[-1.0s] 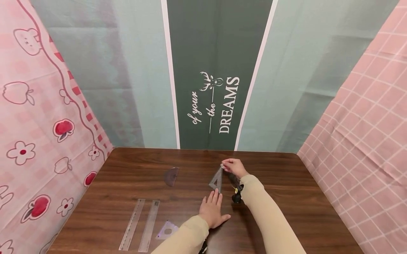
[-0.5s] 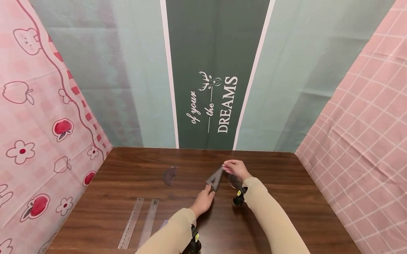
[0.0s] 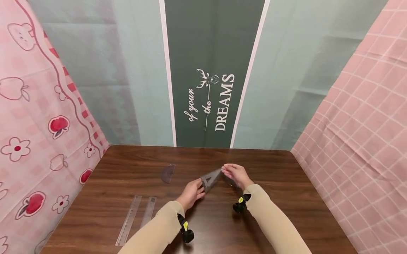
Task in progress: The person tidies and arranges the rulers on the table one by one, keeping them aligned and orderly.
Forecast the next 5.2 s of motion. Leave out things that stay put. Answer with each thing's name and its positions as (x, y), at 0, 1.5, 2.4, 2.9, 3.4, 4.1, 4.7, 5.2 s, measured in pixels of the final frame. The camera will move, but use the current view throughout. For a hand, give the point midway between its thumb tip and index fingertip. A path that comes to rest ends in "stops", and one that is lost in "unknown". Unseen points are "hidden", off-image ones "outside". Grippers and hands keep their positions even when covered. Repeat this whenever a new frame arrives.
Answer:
clear gray-green triangle ruler: (211, 179) (206, 196) (207, 203) (208, 208) (209, 213) (210, 219) (209, 225) (208, 226)
left hand: (204, 183) (198, 192) (200, 196) (202, 200) (203, 204) (205, 209) (206, 212) (206, 216)
right hand: (229, 168) (231, 194) (234, 206) (237, 213) (239, 219) (240, 226) (236, 233) (235, 237)

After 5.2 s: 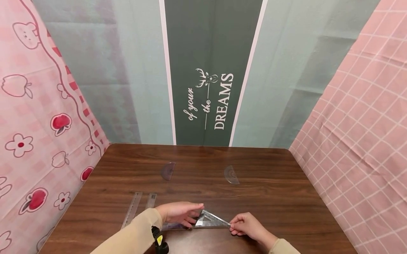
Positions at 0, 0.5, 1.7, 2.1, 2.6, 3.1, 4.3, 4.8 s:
left hand: (206, 210) (206, 214) (206, 216) (201, 203) (191, 194) (184, 187) (178, 188) (176, 188)
right hand: (235, 231) (235, 234) (235, 236) (230, 218) (213, 190) (197, 175) (177, 166) (175, 169)

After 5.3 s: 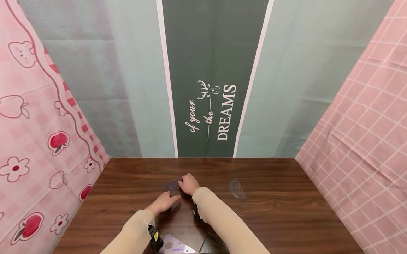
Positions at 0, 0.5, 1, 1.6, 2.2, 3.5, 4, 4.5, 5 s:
translucent purple protractor: (173, 187) (176, 188) (175, 191) (177, 190) (179, 194) (187, 198) (191, 199) (194, 200) (198, 203)
left hand: (177, 197) (176, 192) (169, 190) (171, 188) (172, 190) (179, 194) (183, 195) (186, 195) (190, 198)
right hand: (183, 183) (187, 185) (187, 190) (190, 192) (192, 196) (200, 201) (205, 203) (210, 205) (214, 207)

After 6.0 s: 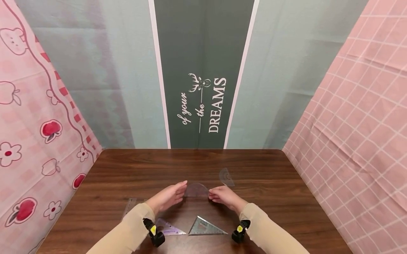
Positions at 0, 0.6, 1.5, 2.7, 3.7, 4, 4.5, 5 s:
translucent purple protractor: (196, 190) (201, 191) (209, 197) (220, 201) (225, 204) (227, 205) (230, 206) (235, 209)
right hand: (213, 195) (217, 197) (227, 201) (237, 206) (245, 210) (246, 211) (249, 211) (254, 213)

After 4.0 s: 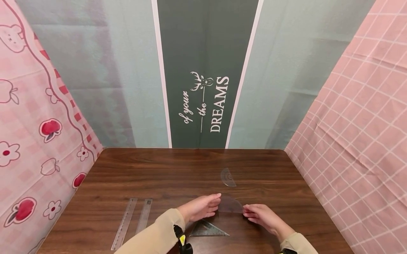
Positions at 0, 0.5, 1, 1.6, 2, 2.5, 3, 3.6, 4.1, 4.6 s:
translucent purple protractor: (230, 205) (233, 206) (238, 209) (240, 215) (242, 220) (242, 226) (242, 228) (242, 229) (240, 231) (240, 231)
left hand: (225, 201) (228, 203) (233, 206) (236, 211) unknown
right hand: (250, 211) (253, 211) (257, 214) (261, 220) (263, 222) (262, 226) (262, 229) (262, 229) (262, 224) (244, 193)

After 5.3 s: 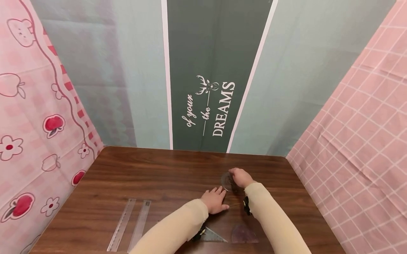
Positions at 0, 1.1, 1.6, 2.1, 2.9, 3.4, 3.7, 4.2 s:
left hand: (232, 201) (237, 206) (227, 200) (223, 196) stops
right hand: (236, 175) (230, 181) (233, 183) (234, 187) (240, 184) (236, 181) stops

